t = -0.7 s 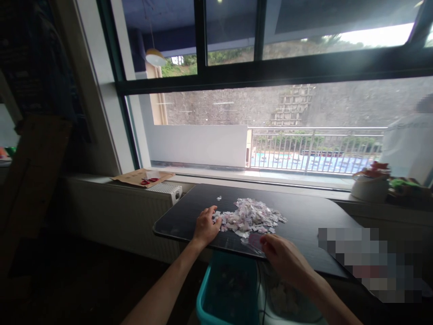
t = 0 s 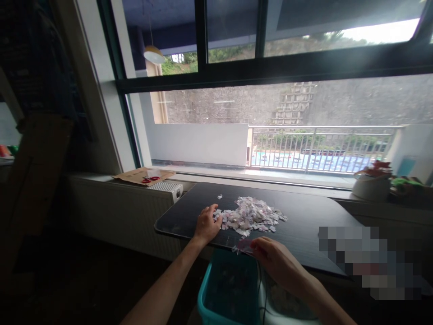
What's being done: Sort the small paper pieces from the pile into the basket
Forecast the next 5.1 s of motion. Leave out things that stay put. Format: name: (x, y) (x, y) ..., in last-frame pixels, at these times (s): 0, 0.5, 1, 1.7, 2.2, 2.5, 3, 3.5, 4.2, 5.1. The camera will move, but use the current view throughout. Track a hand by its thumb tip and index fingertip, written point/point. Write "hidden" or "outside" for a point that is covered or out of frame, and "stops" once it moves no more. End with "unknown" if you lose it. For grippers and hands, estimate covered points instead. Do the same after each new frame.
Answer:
pink transparent protractor: (246, 245) (251, 233) (262, 232) (268, 235) (265, 237) (275, 233) (278, 233) (285, 247) (290, 256) (289, 252)
small white paper scrap: hidden hidden hidden (261, 236) (261, 236) (261, 236) (273, 237) (279, 251) (281, 257) (277, 255)
right hand: (258, 247)/(252, 251) (261, 240)/(255, 241) (266, 233)/(264, 236) (277, 237)/(276, 241) (272, 238)/(274, 245) (281, 234)/(281, 241) (284, 235)/(285, 241) (298, 248)/(291, 250) (302, 260)/(298, 266) (301, 254)/(301, 261)

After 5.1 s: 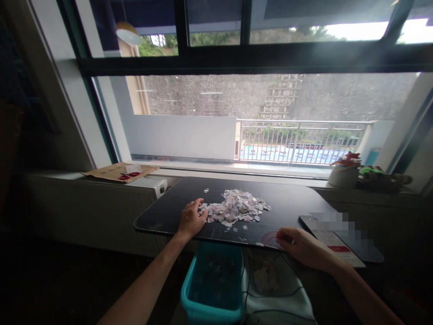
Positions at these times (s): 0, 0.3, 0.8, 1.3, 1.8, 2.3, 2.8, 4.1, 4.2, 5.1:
pink transparent protractor: (271, 239) (268, 237) (255, 225) (234, 231) (236, 238) (234, 228) (240, 223) (245, 227) (245, 226) (240, 225)
right hand: (281, 241)/(281, 247) (276, 238)/(277, 244) (261, 227)/(262, 233) (244, 235)/(244, 241) (247, 240)/(248, 248) (239, 231)/(239, 238) (247, 225)/(245, 229) (250, 229)/(252, 235) (251, 230)/(254, 236) (248, 229)/(248, 235)

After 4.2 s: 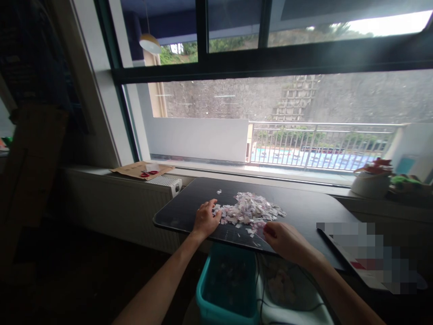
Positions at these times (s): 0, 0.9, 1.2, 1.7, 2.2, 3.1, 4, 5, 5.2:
pink transparent protractor: (260, 230) (254, 229) (253, 227) (246, 235) (241, 239) (259, 229) (257, 231) (268, 234) (282, 235)
small white paper scrap: hidden hidden hidden hidden hidden hidden hidden (260, 238) (274, 240)
right hand: (266, 234)/(269, 242) (263, 234)/(263, 239) (260, 234)/(259, 239) (256, 237)/(256, 245) (252, 241)/(250, 246) (265, 232)/(267, 239) (263, 234)/(264, 239) (277, 235)/(278, 243) (289, 236)/(292, 245)

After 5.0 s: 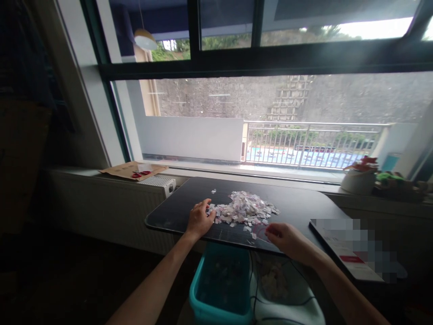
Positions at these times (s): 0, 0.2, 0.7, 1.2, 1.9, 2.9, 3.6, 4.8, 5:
pink transparent protractor: (261, 232) (275, 232) (280, 238) (288, 237) (282, 240) (282, 248) (259, 233) (269, 232) (267, 231)
small white paper scrap: (254, 236) (268, 238) (270, 242) (271, 241) (271, 246) hidden hidden hidden hidden
right hand: (269, 232)/(271, 240) (281, 233)/(285, 241) (288, 241)/(288, 247) (295, 240)/(299, 249) (291, 243)/(291, 250) (293, 248)/(293, 255) (265, 233)/(267, 240) (275, 231)/(276, 237) (276, 232)/(276, 238)

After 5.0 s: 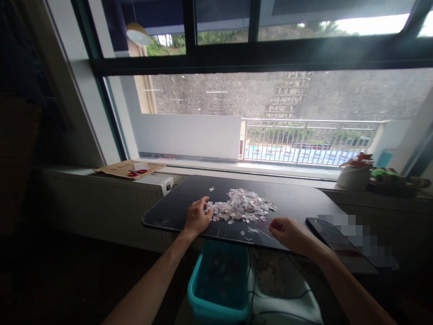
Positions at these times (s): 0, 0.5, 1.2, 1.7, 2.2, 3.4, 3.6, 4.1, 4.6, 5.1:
pink transparent protractor: (265, 228) (266, 229) (342, 224) (334, 215) (274, 223) (289, 241) (290, 238) (277, 229) (277, 239) (297, 241)
right hand: (273, 229)/(274, 236) (273, 229)/(275, 236) (347, 229)/(345, 233) (341, 220)/(340, 220) (279, 225)/(278, 229) (297, 243)/(297, 248) (299, 239)/(297, 245) (287, 232)/(286, 239) (287, 241)/(285, 248) (303, 248)/(297, 248)

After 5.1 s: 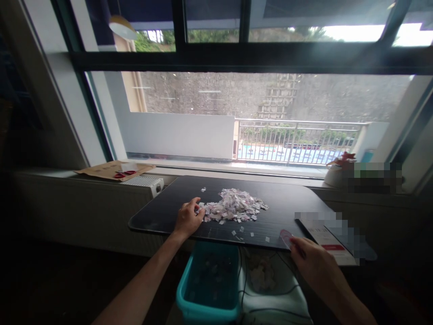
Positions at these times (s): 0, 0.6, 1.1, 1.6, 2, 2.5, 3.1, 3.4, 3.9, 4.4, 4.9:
pink transparent protractor: (287, 238) (269, 228) (240, 232) (231, 236) (254, 243) (241, 237) (228, 237) (223, 236) (254, 217) (245, 222) (239, 231)
right hand: (291, 244)/(287, 245) (272, 236)/(270, 239) (249, 235)/(247, 242) (240, 241)/(240, 250) (261, 247)/(263, 256) (246, 240)/(247, 247) (238, 236)/(235, 242) (234, 239)/(230, 243) (258, 221)/(254, 217) (252, 224)/(249, 220) (247, 229)/(245, 227)

